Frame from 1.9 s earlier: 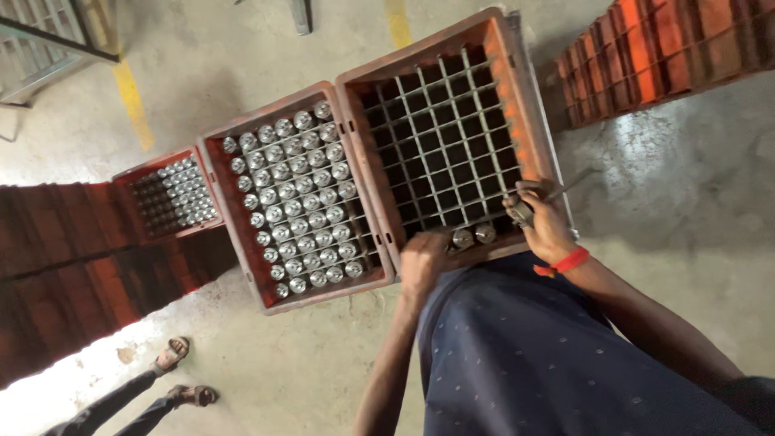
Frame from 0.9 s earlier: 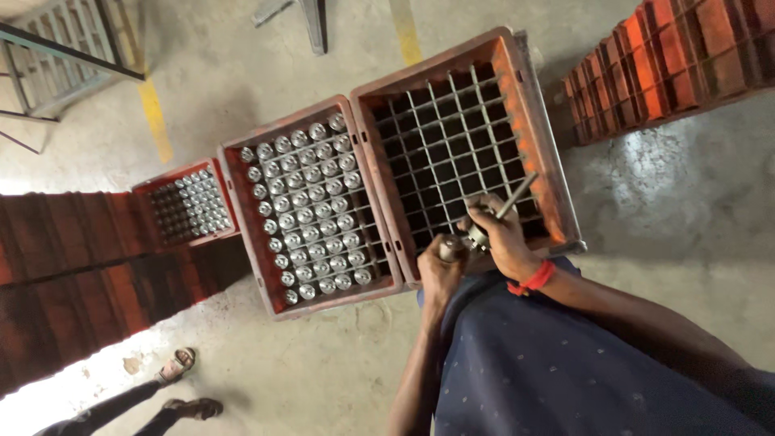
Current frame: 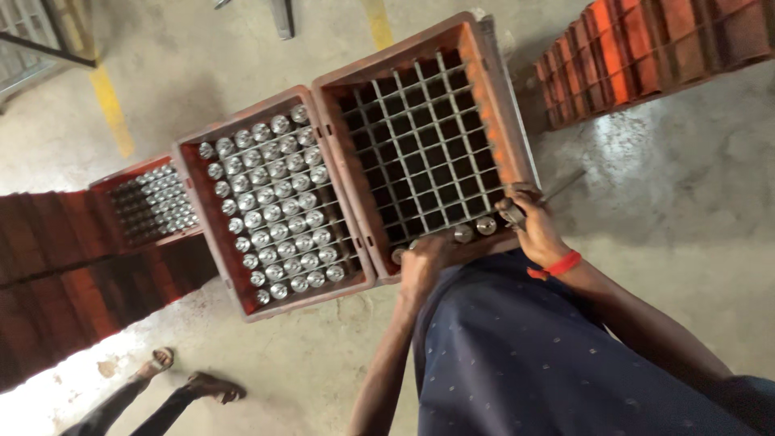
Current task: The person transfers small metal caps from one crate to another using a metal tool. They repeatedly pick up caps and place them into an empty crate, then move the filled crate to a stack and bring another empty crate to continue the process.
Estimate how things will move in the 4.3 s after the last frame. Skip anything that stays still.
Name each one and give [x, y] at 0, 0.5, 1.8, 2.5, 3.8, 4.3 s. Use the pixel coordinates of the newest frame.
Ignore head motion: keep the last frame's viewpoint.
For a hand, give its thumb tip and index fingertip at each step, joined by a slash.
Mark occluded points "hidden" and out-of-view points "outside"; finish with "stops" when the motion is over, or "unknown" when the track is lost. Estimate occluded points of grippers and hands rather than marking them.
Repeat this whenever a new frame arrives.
metal tool with long rod handle: [533, 203] [508, 213] [556, 181] [501, 212] [492, 197] [498, 213]
shiny metal cylindrical cap: hidden [319, 174] [499, 226] [500, 219] stops
shiny metal cylindrical cap: hidden hidden hidden [342, 267] [405, 250] [389, 234]
left hand: [440, 247]/[446, 233] [338, 171]/[315, 159] [489, 242]/[503, 213] [354, 264]/[334, 262] [421, 255]/[402, 236] [345, 256]/[334, 250]
right hand: [517, 195]/[514, 189] [489, 209]/[486, 202] [533, 174]/[530, 165] [481, 206]/[479, 201] [469, 193]/[467, 187] [475, 207]/[473, 204]

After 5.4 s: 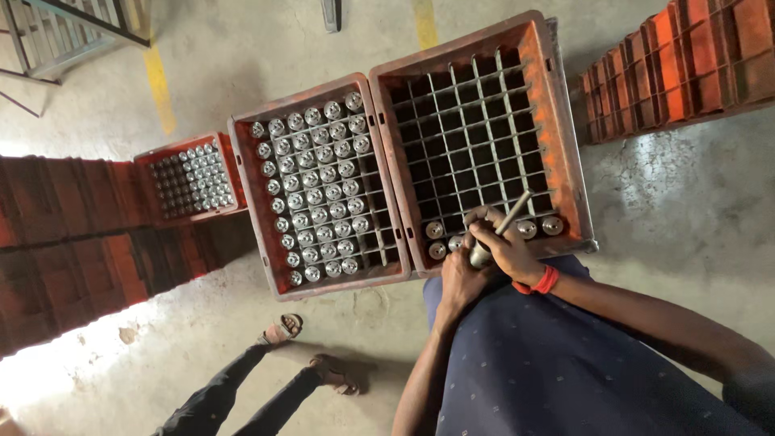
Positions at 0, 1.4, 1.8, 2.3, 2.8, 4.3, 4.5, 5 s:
metal tool with long rod handle: [500, 228] [515, 221] [504, 224] [555, 201] [545, 218] [557, 197] [561, 203] [547, 216]
shiny metal cylindrical cap: [480, 254] [453, 223] stops
shiny metal cylindrical cap: hidden [379, 250] [481, 254] [478, 229] [473, 218] stops
shiny metal cylindrical cap: hidden hidden hidden hidden [349, 225] [498, 223] [492, 214] [495, 213]
left hand: [494, 262]/[477, 247] [385, 252]/[380, 235] [495, 264]/[485, 249] [480, 245]/[471, 217] [375, 221]/[362, 210] [493, 237]/[486, 209] [475, 234]/[485, 215] [353, 187]/[337, 176]
right hand: [473, 225]/[468, 221] [491, 220]/[487, 214] [476, 221]/[472, 218] [532, 191]/[530, 184] [524, 210]/[522, 205] [535, 188]/[532, 183] [541, 194]/[539, 188] [526, 211]/[524, 205]

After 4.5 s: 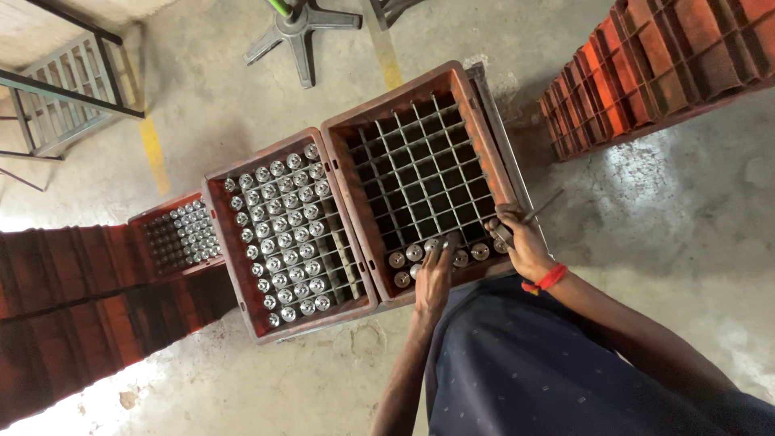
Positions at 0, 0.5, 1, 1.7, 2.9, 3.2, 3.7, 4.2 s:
metal tool with long rod handle: [522, 223] [511, 237] [485, 243] [516, 227] [513, 250] [476, 238] [499, 231] [547, 228]
shiny metal cylindrical cap: hidden [313, 231] [362, 256] [473, 256] [473, 232] stops
shiny metal cylindrical cap: hidden hidden hidden hidden [292, 234] [413, 256] [473, 265] [496, 225]
left hand: [444, 261]/[450, 242] [329, 228]/[312, 221] [383, 255]/[379, 253] [481, 273]/[471, 250] [303, 241]/[288, 224] [426, 255]/[418, 252] [487, 277]/[473, 254] [464, 257]/[464, 243]
right hand: [502, 217]/[500, 211] [492, 234]/[489, 229] [464, 240]/[460, 235] [496, 219]/[492, 214] [490, 254]/[486, 242] [452, 235]/[450, 230] [481, 228]/[476, 222] [528, 220]/[524, 213]

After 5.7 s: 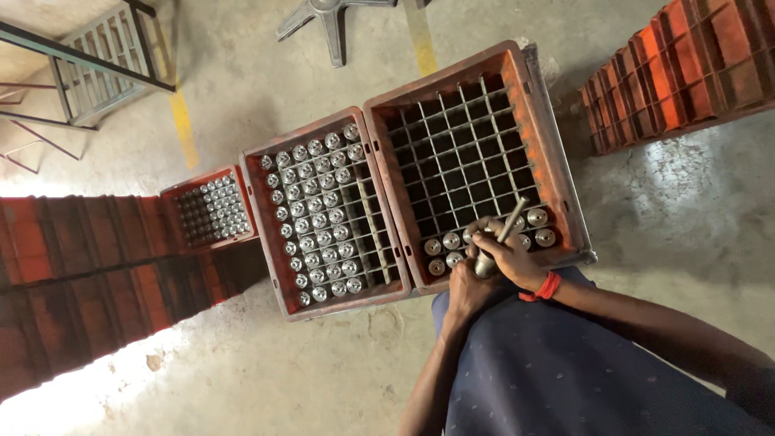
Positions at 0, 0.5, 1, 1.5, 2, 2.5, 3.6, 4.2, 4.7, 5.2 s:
metal tool with long rod handle: [500, 239] [541, 214] [543, 236] [524, 234] [501, 238] [540, 207] [525, 235] [506, 231] [507, 222] [555, 206]
shiny metal cylindrical cap: [484, 265] [424, 232] stops
shiny metal cylindrical cap: hidden hidden [346, 176] [379, 232] [480, 263] [420, 210] stops
shiny metal cylindrical cap: hidden hidden hidden hidden hidden hidden [370, 208] [479, 262] [489, 254] [412, 190]
left hand: [498, 272]/[485, 261] [434, 248]/[430, 227] [355, 175]/[337, 167] [383, 225]/[390, 214] [495, 269]/[481, 257] [428, 226]/[416, 207] [390, 206]/[383, 201] [491, 270]/[479, 250] [500, 265]/[487, 251] [406, 206]/[412, 192]
right hand: [476, 237]/[470, 234] [519, 227]/[512, 207] [523, 232]/[521, 227] [502, 230]/[499, 224] [473, 234]/[469, 233] [520, 213]/[514, 197] [508, 230]/[506, 223] [482, 228]/[478, 223] [485, 222]/[479, 218] [535, 197]/[533, 190]

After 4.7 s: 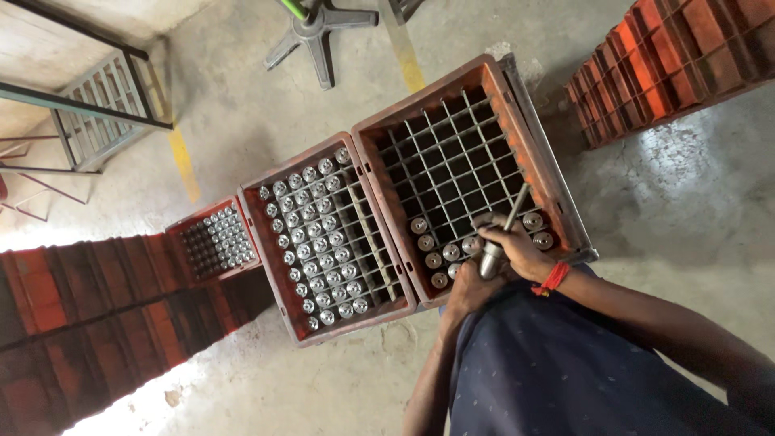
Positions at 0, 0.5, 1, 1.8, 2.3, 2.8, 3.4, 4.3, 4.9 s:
metal tool with long rod handle: [506, 228] [552, 207] [552, 230] [496, 237] [550, 191] [554, 229] [544, 240] [508, 238] [542, 210]
shiny metal cylindrical cap: [489, 263] [409, 206] stops
shiny metal cylindrical cap: hidden hidden [334, 182] [476, 270] [412, 203] [401, 188] stops
shiny metal cylindrical cap: hidden hidden hidden hidden hidden [338, 183] [335, 205] [491, 266] [393, 171]
left hand: [503, 271]/[489, 258] [405, 221]/[409, 207] [347, 179]/[328, 174] [495, 276]/[486, 263] [421, 213]/[402, 191] [353, 177]/[341, 167] [342, 199]/[324, 189] [506, 277]/[497, 261] [390, 180]/[392, 161]
right hand: [485, 229]/[478, 226] [532, 200]/[528, 193] [528, 230]/[522, 220] [472, 237]/[467, 235] [524, 197]/[521, 180] [537, 224]/[535, 219] [524, 234]/[520, 228] [482, 240]/[475, 239] [524, 202]/[522, 196]

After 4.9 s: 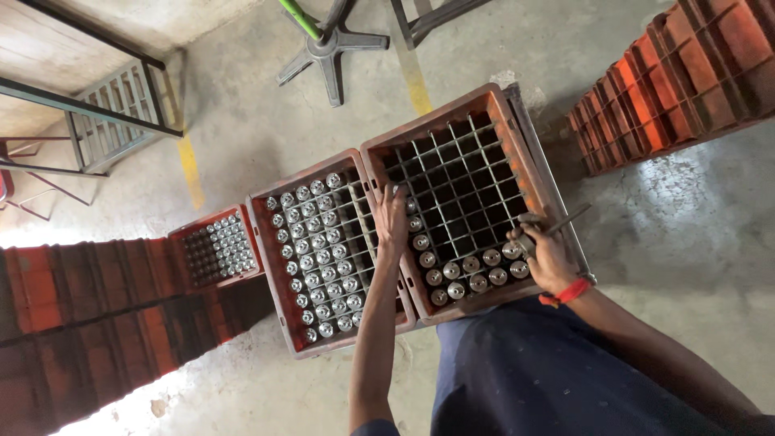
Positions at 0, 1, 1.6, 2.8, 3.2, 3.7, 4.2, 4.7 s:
metal tool with long rod handle: [544, 235] [526, 256] [502, 257] [527, 258] [534, 262] [489, 254] [551, 224] [551, 252]
shiny metal cylindrical cap: hidden [386, 246] [487, 287] [391, 170] stops
shiny metal cylindrical cap: hidden [360, 319] [360, 319] [366, 316] [334, 333] [465, 295] [448, 244] [400, 192]
left hand: [396, 198]/[399, 180] [389, 250]/[401, 239] [505, 299]/[494, 285] [373, 315]/[358, 306] [343, 335]/[334, 322] [481, 299]/[470, 286] [457, 243]/[442, 227] [401, 204]/[406, 205]
right hand: [526, 227]/[524, 220] [507, 255]/[504, 248] [481, 258]/[476, 255] [508, 254]/[505, 251] [510, 258]/[506, 254] [467, 253]/[463, 248] [529, 216]/[525, 213] [536, 271]/[526, 245]

